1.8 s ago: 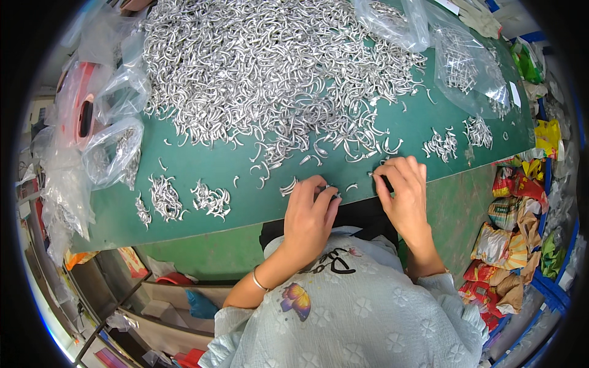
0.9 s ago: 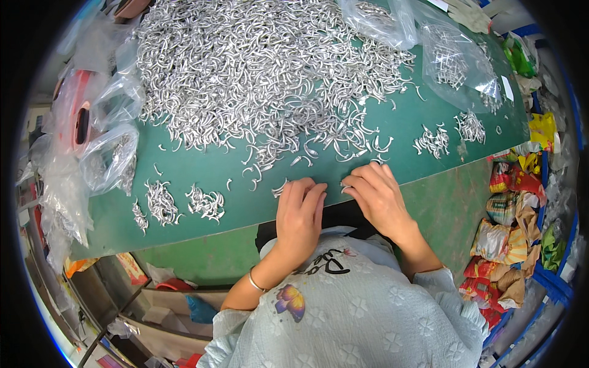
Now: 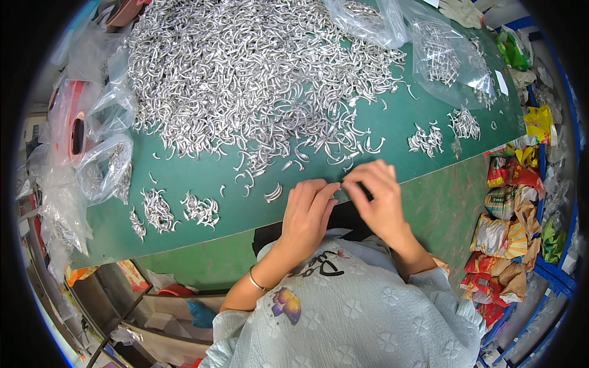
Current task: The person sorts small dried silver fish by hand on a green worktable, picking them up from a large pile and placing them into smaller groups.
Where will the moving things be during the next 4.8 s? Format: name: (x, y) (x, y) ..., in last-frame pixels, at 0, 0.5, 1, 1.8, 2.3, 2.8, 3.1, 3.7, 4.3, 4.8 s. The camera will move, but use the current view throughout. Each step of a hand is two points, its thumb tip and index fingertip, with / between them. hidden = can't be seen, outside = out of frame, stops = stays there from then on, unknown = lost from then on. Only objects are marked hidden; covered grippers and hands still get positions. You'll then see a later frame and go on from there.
left hand: (332, 202)/(336, 184) (335, 199)/(340, 177) (336, 200)/(343, 177) (335, 199)/(340, 184) (327, 204)/(335, 187) (323, 201)/(331, 185) (323, 200)/(330, 187) (325, 198)/(328, 184) (252, 197)/(243, 189) (235, 204)/(209, 190)
right hand: (349, 182)/(353, 177) (360, 167)/(359, 152) (355, 184)/(356, 175) (368, 150)/(372, 143) (356, 165)/(358, 157) (352, 166)/(355, 162) (412, 138)/(413, 137) (382, 154)/(384, 148) (360, 161)/(359, 157) (349, 167)/(347, 163)

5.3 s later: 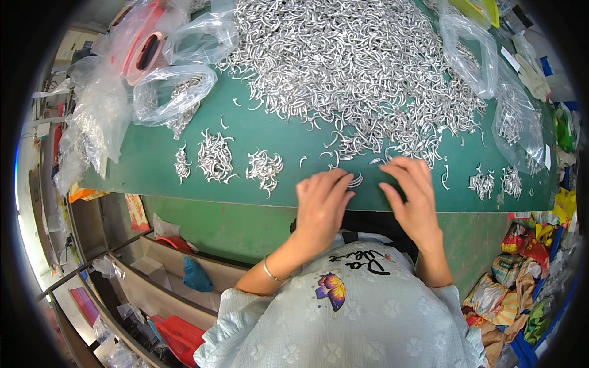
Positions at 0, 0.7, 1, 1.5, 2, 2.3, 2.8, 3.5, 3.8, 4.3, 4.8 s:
bunch of long curved silver fish: (354, 181) (342, 197) (340, 196) (327, 187) (325, 185) (317, 180) (316, 180) (315, 180) (315, 172) (320, 166) (316, 169)
short curved silver fish: (302, 161) (302, 161) (302, 161) (302, 161) (302, 161) (302, 161) (302, 161) (302, 161) (302, 161) (302, 161) (350, 162)
long curved silver fish: hidden hidden hidden hidden hidden hidden hidden (342, 182) (342, 182) (342, 182) (327, 179)
left hand: (345, 194)/(349, 177) (339, 206)/(343, 197) (338, 205)/(340, 196) (325, 195)/(325, 186) (325, 193)/(324, 184) (316, 190)/(316, 180) (315, 192)/(314, 181) (314, 192)/(314, 181) (317, 182)/(316, 168) (336, 190)/(335, 180) (307, 180)/(305, 166)
right hand: (387, 183)/(389, 166) (357, 183)/(351, 173) (361, 186)/(361, 177) (352, 180)/(350, 164) (387, 158)/(383, 150) (350, 160)/(349, 154) (328, 166)/(328, 158) (362, 154)/(363, 147) (391, 174)/(389, 168) (361, 173)/(360, 162) (357, 172)/(357, 163)

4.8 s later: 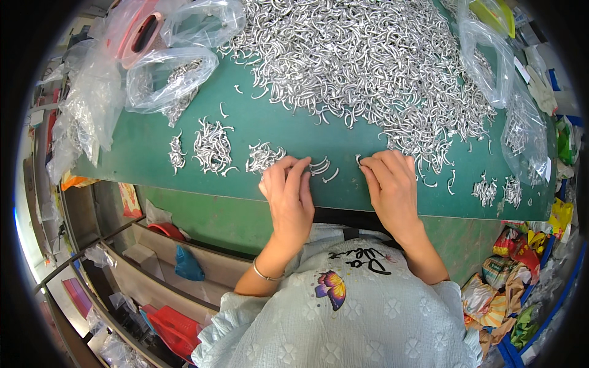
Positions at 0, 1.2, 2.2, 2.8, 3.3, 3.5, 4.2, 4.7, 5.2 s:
short curved silver fish: (358, 160) (359, 161) (359, 161) (359, 161) (359, 161) (359, 161) (359, 161) (362, 184) hidden
long curved silver fish: (331, 176) (365, 191) hidden hidden hidden hidden hidden hidden hidden
left hand: (310, 175)/(309, 161) (352, 195)/(355, 188) (415, 188)/(431, 178) (397, 201)/(409, 195) (395, 204)/(400, 180) (389, 207)/(394, 184) (352, 201)/(357, 181) (350, 187)/(354, 172) (355, 201)/(363, 191)
right hand: (363, 170)/(363, 161) (369, 191)/(371, 180) (442, 186)/(454, 175) (420, 203)/(430, 193) (403, 197)/(410, 188) (405, 204)/(413, 195) (372, 185)/(371, 174) (370, 191)/(370, 183) (392, 185)/(394, 172)

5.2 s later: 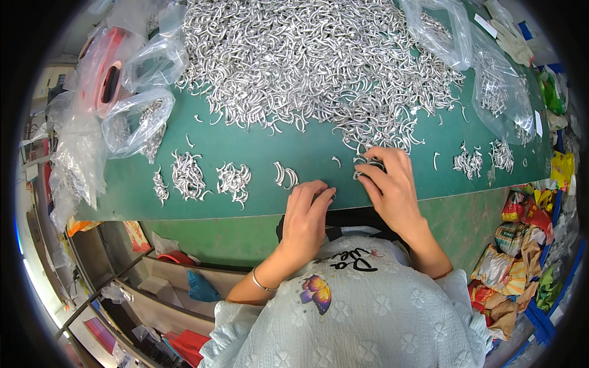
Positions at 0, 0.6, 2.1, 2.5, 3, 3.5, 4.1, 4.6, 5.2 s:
handful of small silver fish: (331, 195) (341, 194) (345, 194) (348, 197) (346, 194) (343, 191) (338, 189) (330, 190) (337, 189)
left hand: (328, 201)/(333, 190) (339, 201)/(341, 188) (337, 204)/(354, 184) (342, 200)/(351, 182) (356, 209)/(363, 186) (344, 202)/(353, 189) (335, 202)/(349, 188) (331, 202)/(341, 190) (338, 202)/(343, 183)
right hand: (363, 178)/(360, 164) (358, 189)/(363, 174) (370, 168)/(372, 157) (375, 175)/(375, 166) (379, 159)/(382, 148) (388, 151)/(391, 148) (399, 153)/(404, 151) (456, 160)/(462, 156) (372, 153)/(377, 145)

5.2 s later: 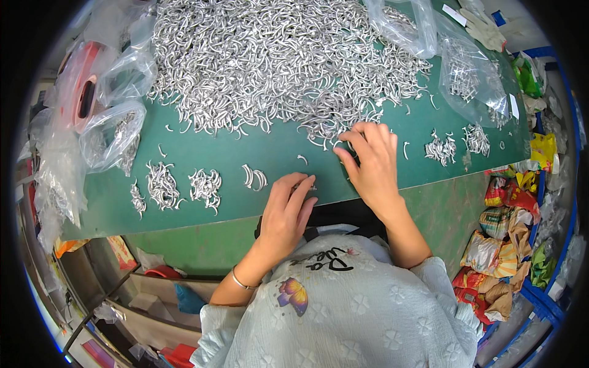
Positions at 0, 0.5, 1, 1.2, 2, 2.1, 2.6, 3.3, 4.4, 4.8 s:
handful of small silver fish: (308, 187) (311, 182) (310, 188) (310, 187) (309, 189) (311, 188) (297, 185) (307, 187) (309, 204) (302, 223)
left hand: (310, 201)/(313, 181) (306, 201)/(311, 179) (311, 199)/(320, 183) (317, 197)/(322, 185) (316, 198)/(311, 178) (316, 199)/(311, 179) (311, 192)/(316, 177) (312, 198)/(312, 179) (294, 189)/(322, 189) (302, 203)/(313, 217)
right hand: (341, 148)/(345, 140) (326, 167)/(330, 162) (351, 137)/(354, 130) (351, 136)/(354, 127) (389, 160)/(390, 153) (387, 157)/(387, 149) (381, 154)/(386, 142) (348, 140)/(354, 134) (307, 212)/(301, 198) (318, 223)/(315, 218)

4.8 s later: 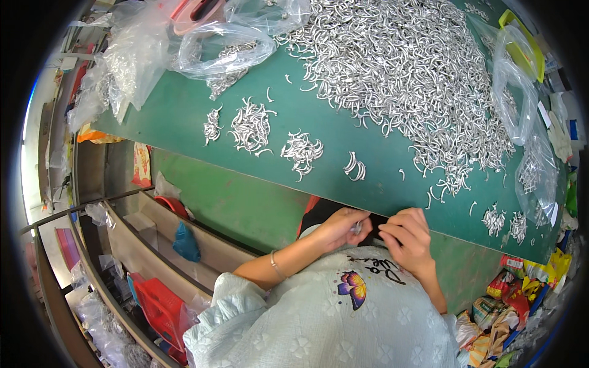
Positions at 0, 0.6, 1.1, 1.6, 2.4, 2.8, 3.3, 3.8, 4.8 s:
handful of small silver fish: (356, 227) (303, 150) hidden hidden hidden hidden hidden hidden hidden
left hand: (367, 209)/(370, 226) (283, 144)/(298, 128) (383, 193)/(398, 181) (392, 198)/(405, 183) (391, 198)/(395, 191) stops
right hand: (380, 233)/(383, 228) (398, 223)/(404, 219) (414, 196)/(440, 170) (450, 185)/(452, 176) (455, 182)/(460, 176) (408, 188)/(415, 184) (438, 192)/(445, 182) (441, 195)/(447, 191) (466, 213)/(471, 210)

